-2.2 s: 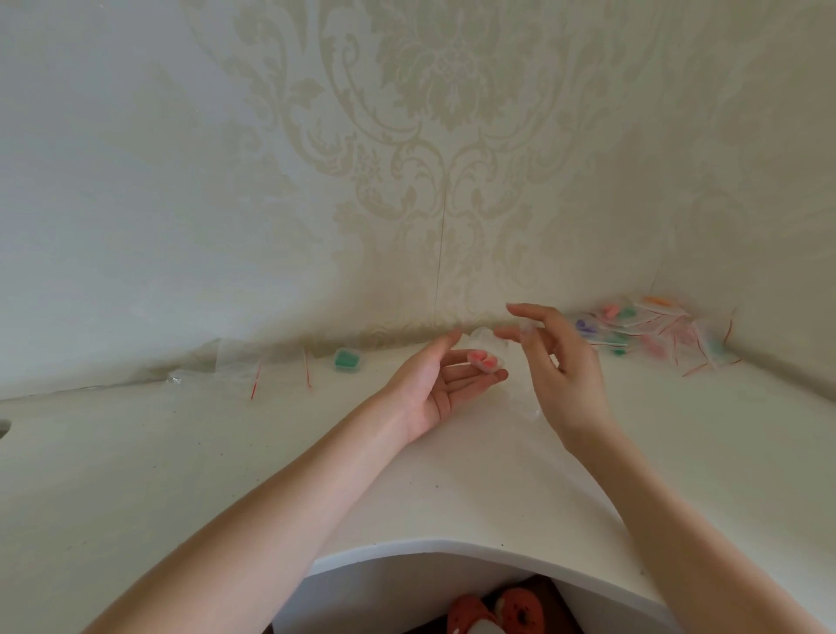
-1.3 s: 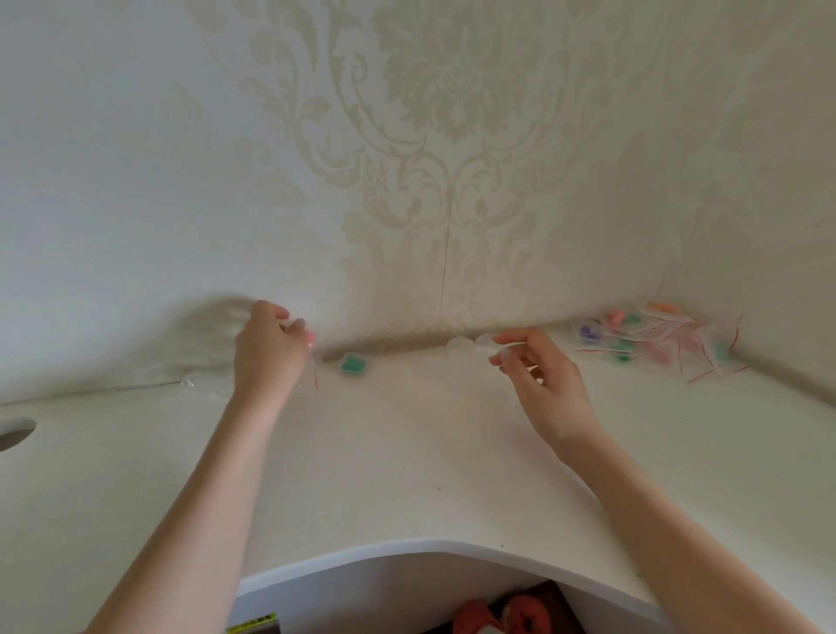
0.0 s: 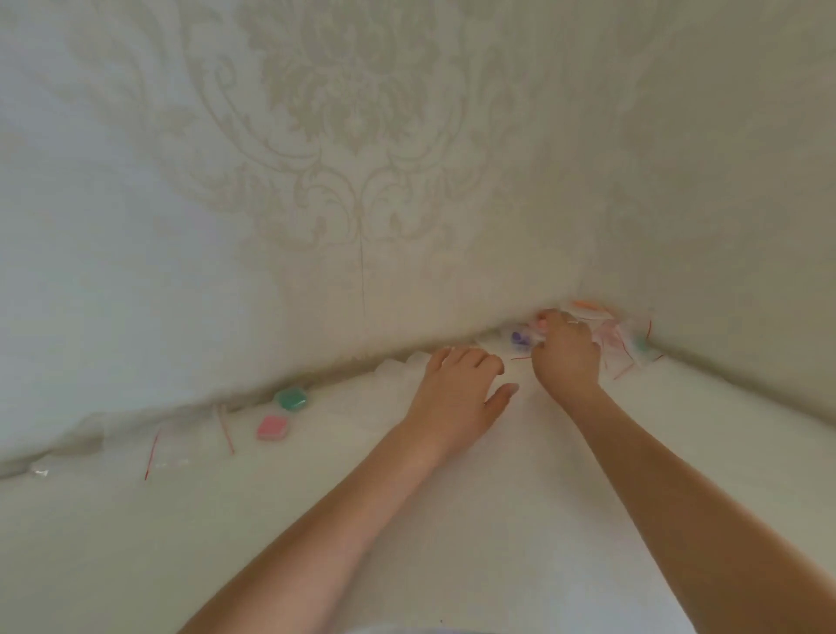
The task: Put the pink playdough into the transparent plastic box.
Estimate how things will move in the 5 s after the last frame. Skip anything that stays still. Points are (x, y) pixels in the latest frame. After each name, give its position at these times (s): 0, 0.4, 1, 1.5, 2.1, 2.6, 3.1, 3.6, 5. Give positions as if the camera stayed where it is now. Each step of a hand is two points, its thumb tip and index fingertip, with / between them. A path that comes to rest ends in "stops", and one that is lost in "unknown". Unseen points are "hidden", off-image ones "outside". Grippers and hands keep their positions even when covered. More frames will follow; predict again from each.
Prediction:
clear zip bag with red seal: hidden hidden hidden (436, 367) (425, 382) (425, 389) (420, 394) (409, 395) (421, 385)
pink playdough piece: hidden hidden hidden (423, 391) hidden hidden hidden hidden (403, 376)
left hand: (515, 384)/(498, 376) (480, 366)/(476, 381) (484, 362)/(479, 358) (407, 366)/(392, 345) (423, 351)/(426, 367) (429, 394)/(433, 384) (420, 382)/(413, 405) (395, 364)/(389, 390) (399, 356)/(397, 367)
right hand: (551, 344)/(543, 315) (540, 327)/(533, 325) (542, 292)/(542, 291) (454, 338)/(446, 338) (420, 360)/(422, 371) (414, 365)/(425, 393) (431, 373)/(437, 382) (429, 388)/(414, 381) (402, 377)/(390, 348)

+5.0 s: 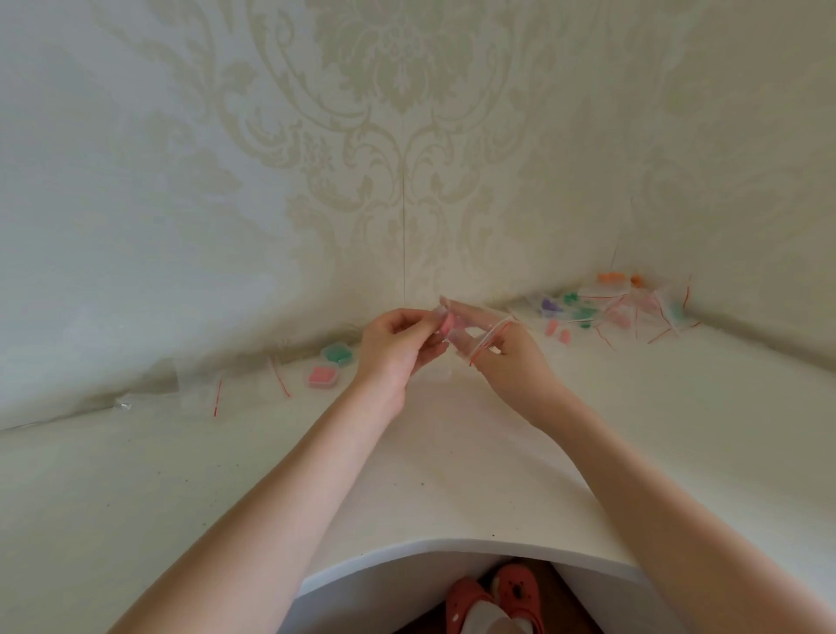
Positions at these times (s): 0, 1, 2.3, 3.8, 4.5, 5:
clear zip bag with red seal: (468, 332) (330, 328) (229, 379) (227, 388) stops
pink playdough piece: (447, 322) (447, 343) (456, 365) hidden hidden hidden
pink playdough piece: (447, 328) (453, 345) hidden hidden hidden hidden
left hand: (443, 309)/(441, 320) (287, 317)/(283, 302) (259, 387)/(244, 347) (443, 362)/(447, 313) (439, 309)/(448, 332) (444, 317)/(452, 344)
right hand: (447, 328)/(435, 300) (454, 342)/(447, 351) (456, 375)/(440, 379) (435, 348)/(453, 342) (449, 335)/(444, 330) (453, 334)/(447, 332)

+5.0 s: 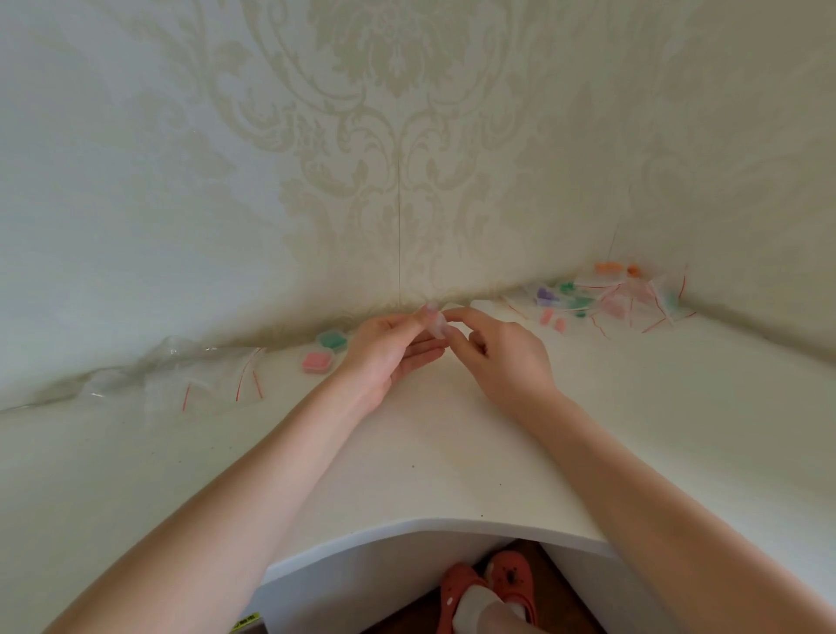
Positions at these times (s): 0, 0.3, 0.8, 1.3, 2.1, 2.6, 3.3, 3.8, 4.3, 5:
small clear plastic box: (435, 323) (435, 325) (433, 325) (444, 317) (443, 324) (443, 329) (449, 332) (435, 334) (441, 339) (446, 336)
pink playdough piece: hidden hidden hidden hidden hidden (464, 318) (449, 327) (430, 331) (436, 335) (441, 338)
pink playdough piece: hidden hidden hidden hidden hidden hidden hidden (456, 320) (456, 327) (451, 340)
left hand: (438, 303)/(446, 330) (441, 307)/(448, 333) (442, 298)/(427, 330) (437, 311)/(451, 305) (441, 315)/(450, 320) (442, 318)/(452, 335) (459, 332)/(462, 330) (440, 328)/(449, 330) (442, 332)/(449, 334) (450, 333)/(460, 336)
right hand: (446, 320)/(441, 318) (451, 325)/(444, 319) (432, 337)/(433, 294) (448, 319)/(454, 312) (500, 311)/(480, 294) (465, 306)/(461, 303) (454, 321)/(453, 325) (453, 323)/(448, 308) (460, 315)/(452, 306) (461, 324)/(463, 315)

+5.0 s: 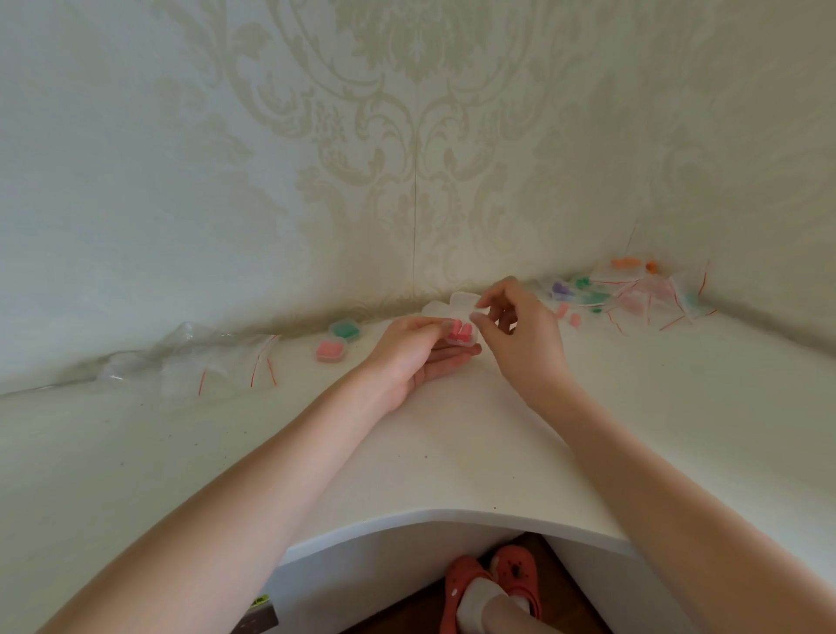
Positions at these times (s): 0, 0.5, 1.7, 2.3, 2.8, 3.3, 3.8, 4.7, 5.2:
small clear plastic box: (461, 328) (458, 324) (329, 318) (313, 331) stops
clear zip bag with red seal: (587, 319) (587, 319) (587, 319) (587, 319) (586, 321) (483, 327) (470, 317) (466, 294) (472, 318)
pink playdough piece: (456, 329) (453, 328) (330, 319) (310, 333) stops
pink playdough piece: (466, 332) (462, 331) (334, 322) (315, 335) stops
pair of salmon-pink playdough pieces: (568, 315) (568, 315) (568, 315) (573, 317) (576, 318) (477, 338) (451, 320) (458, 304) hidden
left hand: (465, 325)/(475, 329) (449, 314)/(469, 327) (310, 311)/(326, 319) (409, 305)/(408, 306) (468, 342)/(470, 344) (460, 308)/(465, 315) (424, 298)/(426, 307) (457, 285)/(439, 294) (470, 307)/(463, 320)
right hand: (476, 316)/(479, 307) (470, 313)/(461, 312) (502, 334)/(474, 321) (538, 316)/(517, 293) (598, 325)/(586, 324) (494, 295)/(478, 304) (497, 303)/(491, 304) (485, 292)/(499, 304) (465, 323)/(480, 333)

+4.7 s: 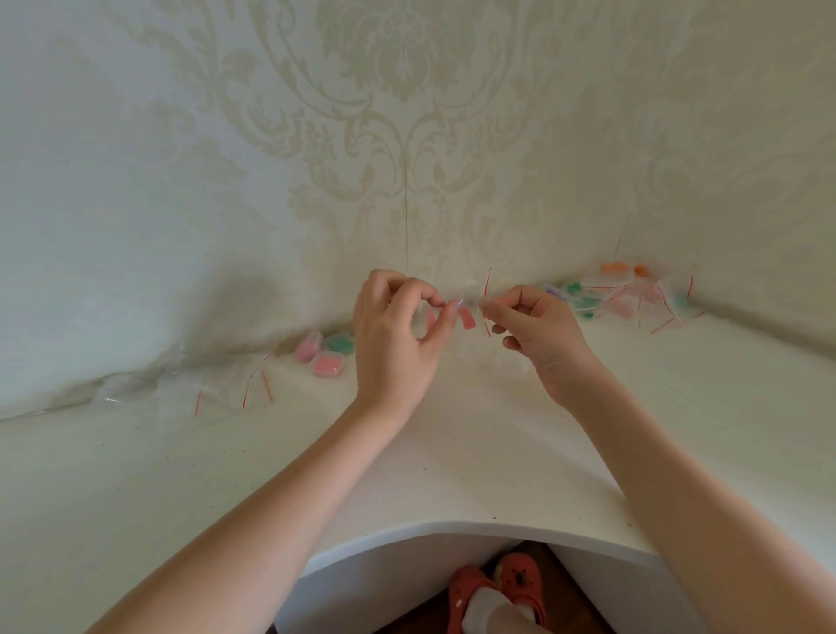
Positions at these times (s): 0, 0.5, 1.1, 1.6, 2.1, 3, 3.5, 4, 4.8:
clear zip bag with red seal: (458, 307) (465, 330) (461, 335) (460, 332) (454, 331) (456, 324) (465, 328) (453, 326) (438, 327)
left hand: (449, 297)/(432, 306) (464, 317)/(457, 330) (453, 320)/(466, 352) (448, 314)/(452, 350) (439, 309)/(440, 341) (413, 298)/(422, 314) (432, 307)/(430, 317) (417, 309)/(426, 319) (394, 318)/(397, 314)
right hand: (478, 302)/(491, 314) (459, 334)/(474, 343) (467, 329)/(474, 345) (465, 323)/(476, 331) (469, 340)/(453, 335) (440, 323)/(443, 273) (448, 323)/(442, 324) (442, 322)/(437, 322) (439, 321)/(441, 337)

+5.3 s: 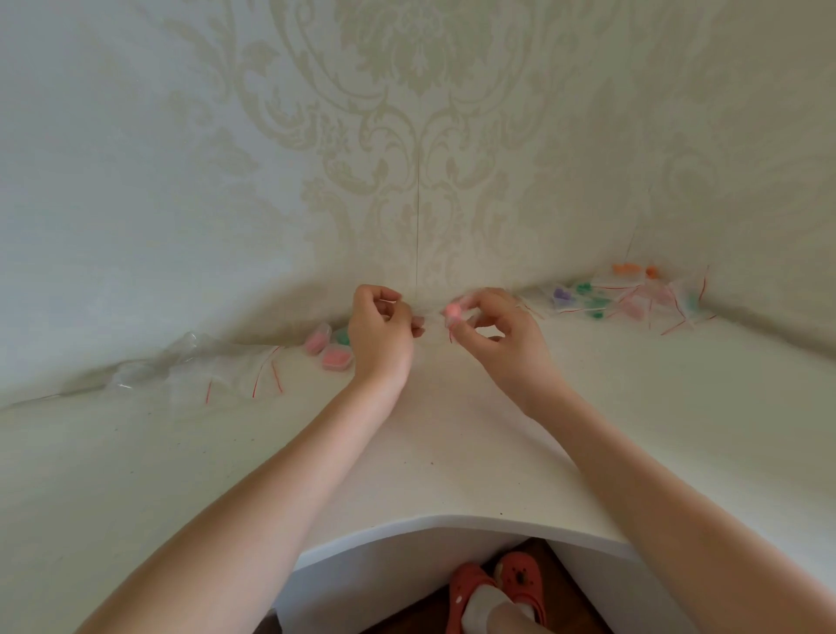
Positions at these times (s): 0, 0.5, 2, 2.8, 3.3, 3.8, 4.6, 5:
small clear plastic box: hidden hidden hidden (435, 351) (435, 342) (434, 329) (433, 354) (431, 351)
clear zip bag with red seal: (431, 318) (413, 330) (219, 390) stops
pair of salmon-pink playdough pieces: (452, 311) (480, 324) hidden hidden hidden hidden hidden hidden
left hand: (388, 305)/(393, 297) (361, 292)/(373, 286) (424, 372)/(419, 349) (443, 372)/(433, 328) (441, 360)/(431, 329) (428, 337)/(421, 324) (443, 357)/(447, 333) (436, 360)/(443, 333)
right hand: (447, 314)/(450, 317) (492, 328)/(477, 331) (449, 341)/(444, 350) (434, 332)/(436, 362) (436, 324)/(442, 349) (434, 329)/(431, 309) (446, 334)/(437, 331) (443, 341)/(425, 334)

